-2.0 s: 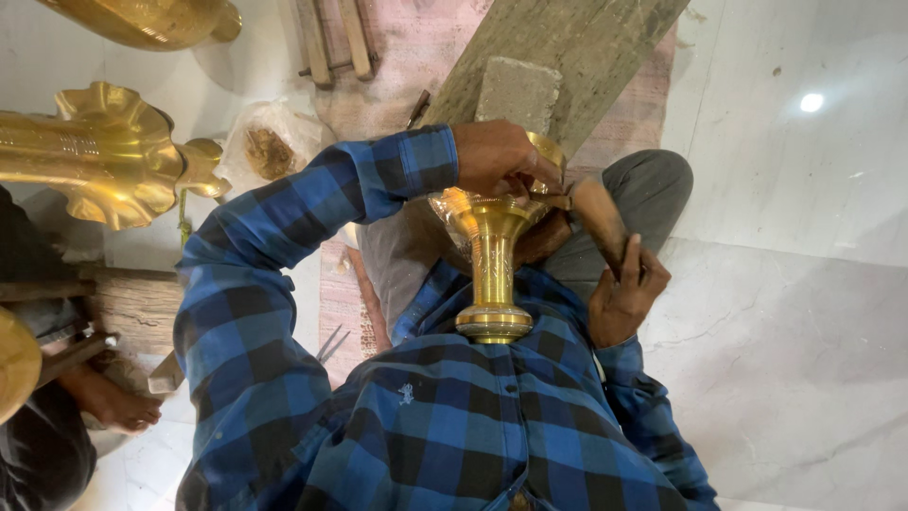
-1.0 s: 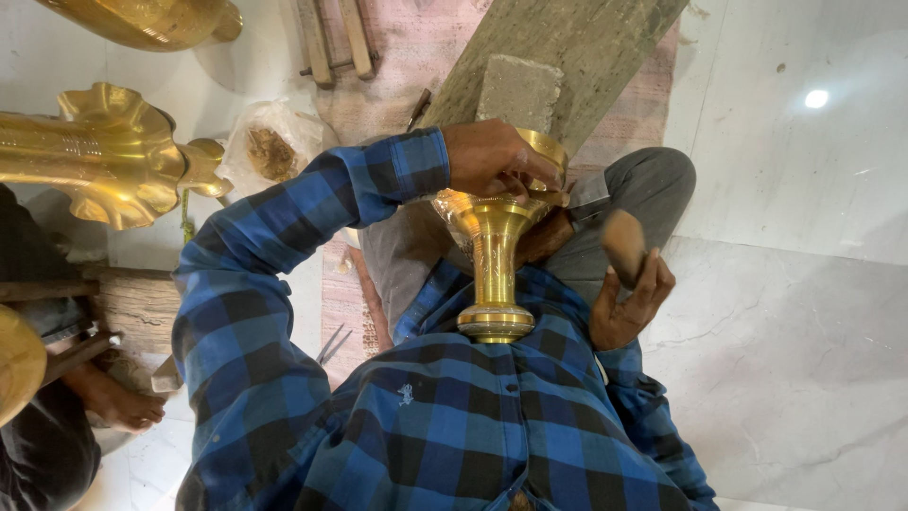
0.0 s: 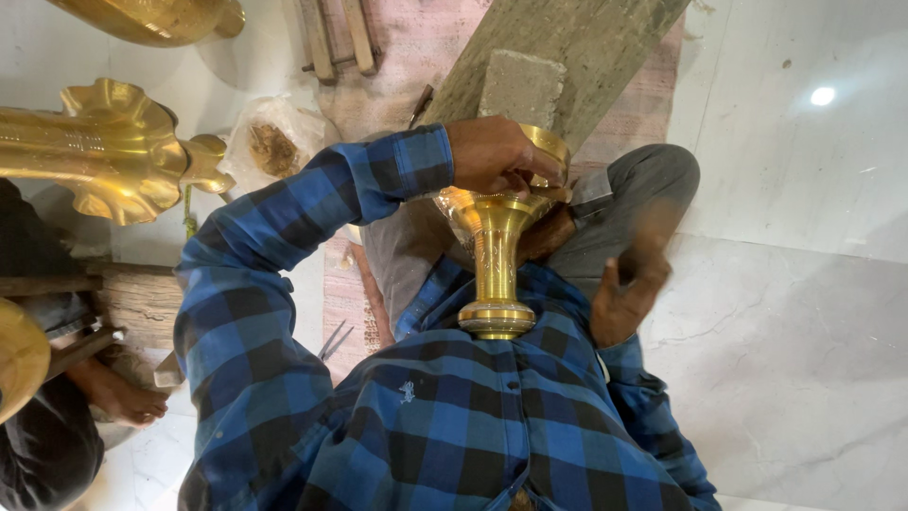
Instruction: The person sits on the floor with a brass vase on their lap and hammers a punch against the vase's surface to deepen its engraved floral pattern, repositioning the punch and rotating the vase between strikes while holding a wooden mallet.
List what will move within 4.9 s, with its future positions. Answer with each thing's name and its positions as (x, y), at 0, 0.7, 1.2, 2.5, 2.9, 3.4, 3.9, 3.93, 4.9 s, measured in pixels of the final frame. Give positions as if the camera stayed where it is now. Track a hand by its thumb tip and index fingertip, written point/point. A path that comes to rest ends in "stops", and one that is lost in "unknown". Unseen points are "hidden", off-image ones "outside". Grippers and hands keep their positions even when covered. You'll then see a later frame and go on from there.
flat wooden mallet: (645, 241) (673, 251) (645, 242) (635, 226) (596, 208) (594, 208) (642, 230) (645, 231) (607, 223)
small metal punch: (550, 193) (549, 193) (544, 192) (537, 187) (538, 184) (537, 188) (528, 189) stops
left hand: (523, 193)/(562, 185) (522, 197)/(557, 183) (518, 197)/(555, 179) (510, 190)/(548, 172) (510, 186)/(550, 170) (507, 189)/(548, 174) (504, 191)/(543, 180) (504, 191)/(543, 181) (508, 198)/(544, 190)
right hand: (612, 261)/(654, 241) (621, 264)/(681, 252) (611, 259)/(656, 241) (607, 260)/(650, 233) (604, 260)/(625, 223) (604, 261)/(623, 223) (618, 257)/(662, 238) (618, 258)/(663, 238) (610, 262)/(641, 233)

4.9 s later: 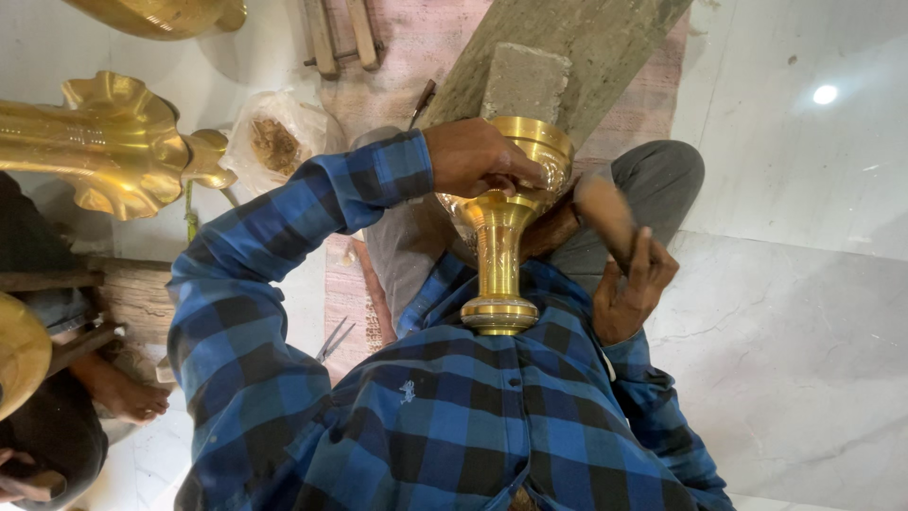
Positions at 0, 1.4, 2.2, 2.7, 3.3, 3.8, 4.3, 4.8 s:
flat wooden mallet: (610, 220) (584, 217) (619, 230) (578, 216) (656, 239) (633, 214) (648, 186) (586, 197)
small metal punch: (531, 192) (527, 189) (522, 191) (519, 191) (515, 189) (504, 184) (445, 143) (545, 132)
left hand: (511, 194)/(547, 186) (506, 194)/(540, 182) (500, 194)/(534, 179) (502, 193)/(532, 181) (494, 191)/(529, 174) (488, 189)/(519, 171) (472, 150)/(477, 133) (531, 145)/(559, 113)
right hand: (613, 259)/(644, 230) (606, 264)/(617, 232) (607, 259)/(646, 233) (610, 256)/(615, 230) (625, 254)/(662, 237) (625, 244)/(659, 215) (625, 238)/(668, 203) (595, 251)/(615, 211)

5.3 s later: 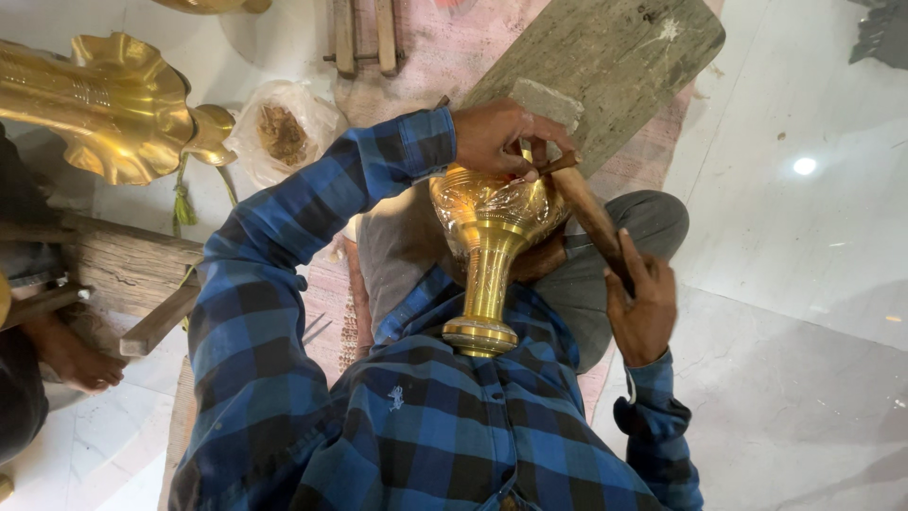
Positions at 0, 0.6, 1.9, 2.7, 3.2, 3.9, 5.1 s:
flat wooden mallet: (596, 224) (648, 193) (676, 166) (699, 149) (701, 144) (662, 155) (600, 157)
left hand: (534, 179)/(576, 147) (537, 177)/(577, 144) (539, 180)/(578, 153) (533, 176)/(569, 142) (534, 177)/(568, 150) (534, 177)/(568, 151) (525, 175)/(551, 145)
right hand: (608, 270)/(627, 232) (632, 253)/(666, 205) (641, 221)/(683, 185) (642, 218)/(698, 173) (641, 216)/(697, 169) (639, 210)/(678, 163) (633, 211)/(633, 161)

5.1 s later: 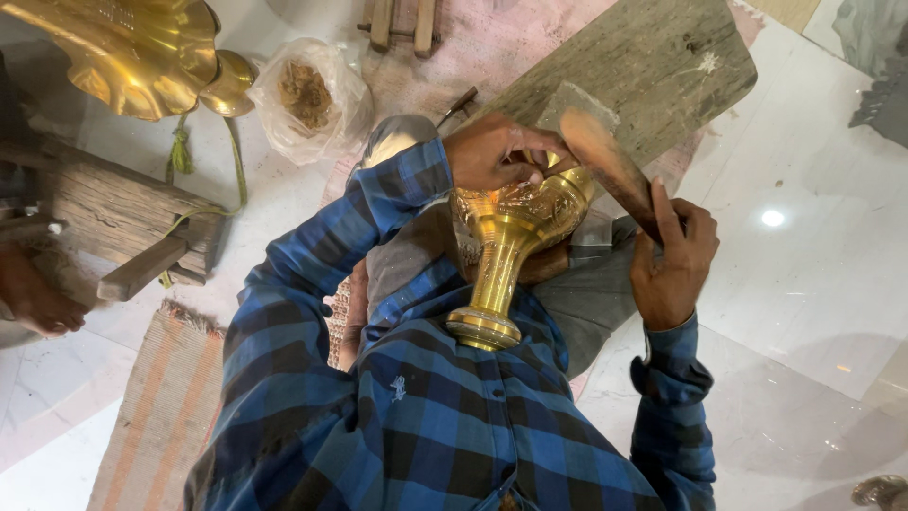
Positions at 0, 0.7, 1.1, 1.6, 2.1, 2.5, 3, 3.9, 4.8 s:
flat wooden mallet: (616, 173) (619, 163) (658, 157) (641, 166) (635, 165) (584, 166) (575, 163) (585, 156) (566, 152)
small metal punch: (560, 166) (556, 164) (549, 166) (541, 172) (537, 171) (532, 173) (528, 174) (523, 175) (516, 177)
left hand: (542, 179)/(573, 153) (538, 178)/(569, 146) (531, 181)/(563, 150) (526, 184)/(553, 154) (521, 184)/(544, 154) (518, 184)/(544, 155) (516, 184)/(537, 153) (506, 188)/(526, 161) (502, 188)/(516, 161)
right hand: (638, 231)/(648, 182) (638, 222)/(637, 175) (638, 216)/(672, 172) (636, 220)/(671, 173) (632, 219)/(668, 171) (626, 234)/(625, 181) (624, 231)/(620, 178) (620, 215)/(636, 159) (611, 209)/(615, 156)

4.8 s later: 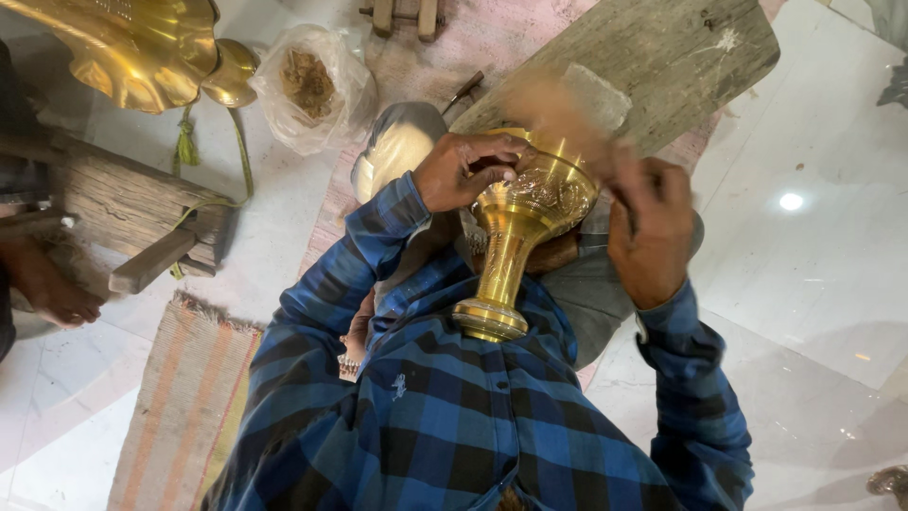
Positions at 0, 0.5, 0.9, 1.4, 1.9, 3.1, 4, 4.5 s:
flat wooden mallet: (575, 138) (596, 135) (581, 134) (596, 132) (554, 144) (596, 205) (622, 193) (660, 117)
small metal punch: (524, 165) (516, 164) (518, 166) (516, 167) (514, 171) (465, 152) (559, 133) (564, 128)
left hand: (509, 176)/(523, 147) (498, 177)/(514, 147) (507, 178)/(521, 154) (500, 182)/(512, 154) (500, 185)/(514, 160) (471, 159)/(463, 130) (557, 159)/(565, 108) (560, 157)/(568, 104)
right hand: (621, 197)/(626, 142) (623, 202)/(643, 148) (623, 195)/(637, 136) (624, 201)/(645, 144) (615, 197)/(609, 154) (607, 259)/(629, 217) (647, 251)/(659, 202) (701, 197)/(715, 132)

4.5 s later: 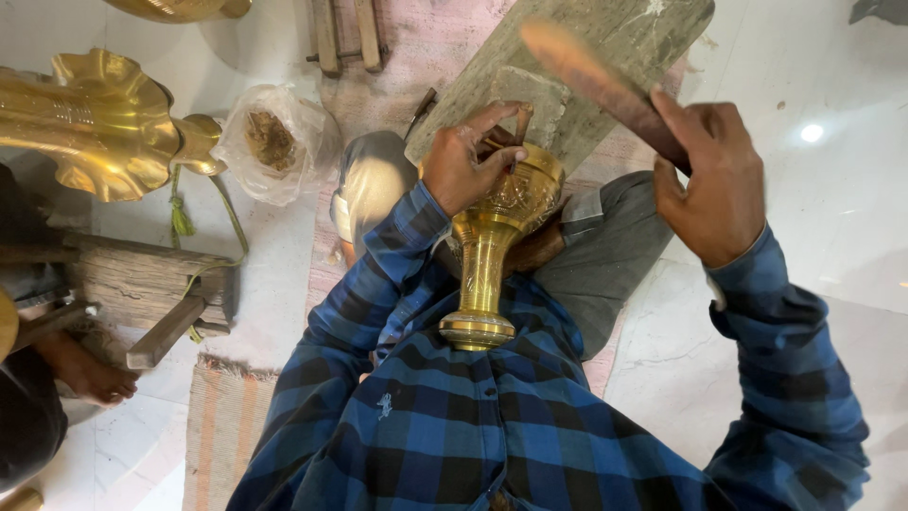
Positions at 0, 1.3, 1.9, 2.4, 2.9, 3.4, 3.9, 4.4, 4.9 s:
flat wooden mallet: (610, 94) (566, 96) (571, 86) (574, 87) (566, 95) (577, 85) (562, 103) (562, 107) (559, 113)
right hand: (671, 162)/(666, 97) (645, 149)/(616, 91) (647, 138)/(627, 85) (649, 132)/(629, 75) (649, 144)/(619, 93) (639, 142)/(620, 75) (653, 139)/(614, 98) (649, 140)/(610, 99) (648, 143)/(611, 107)

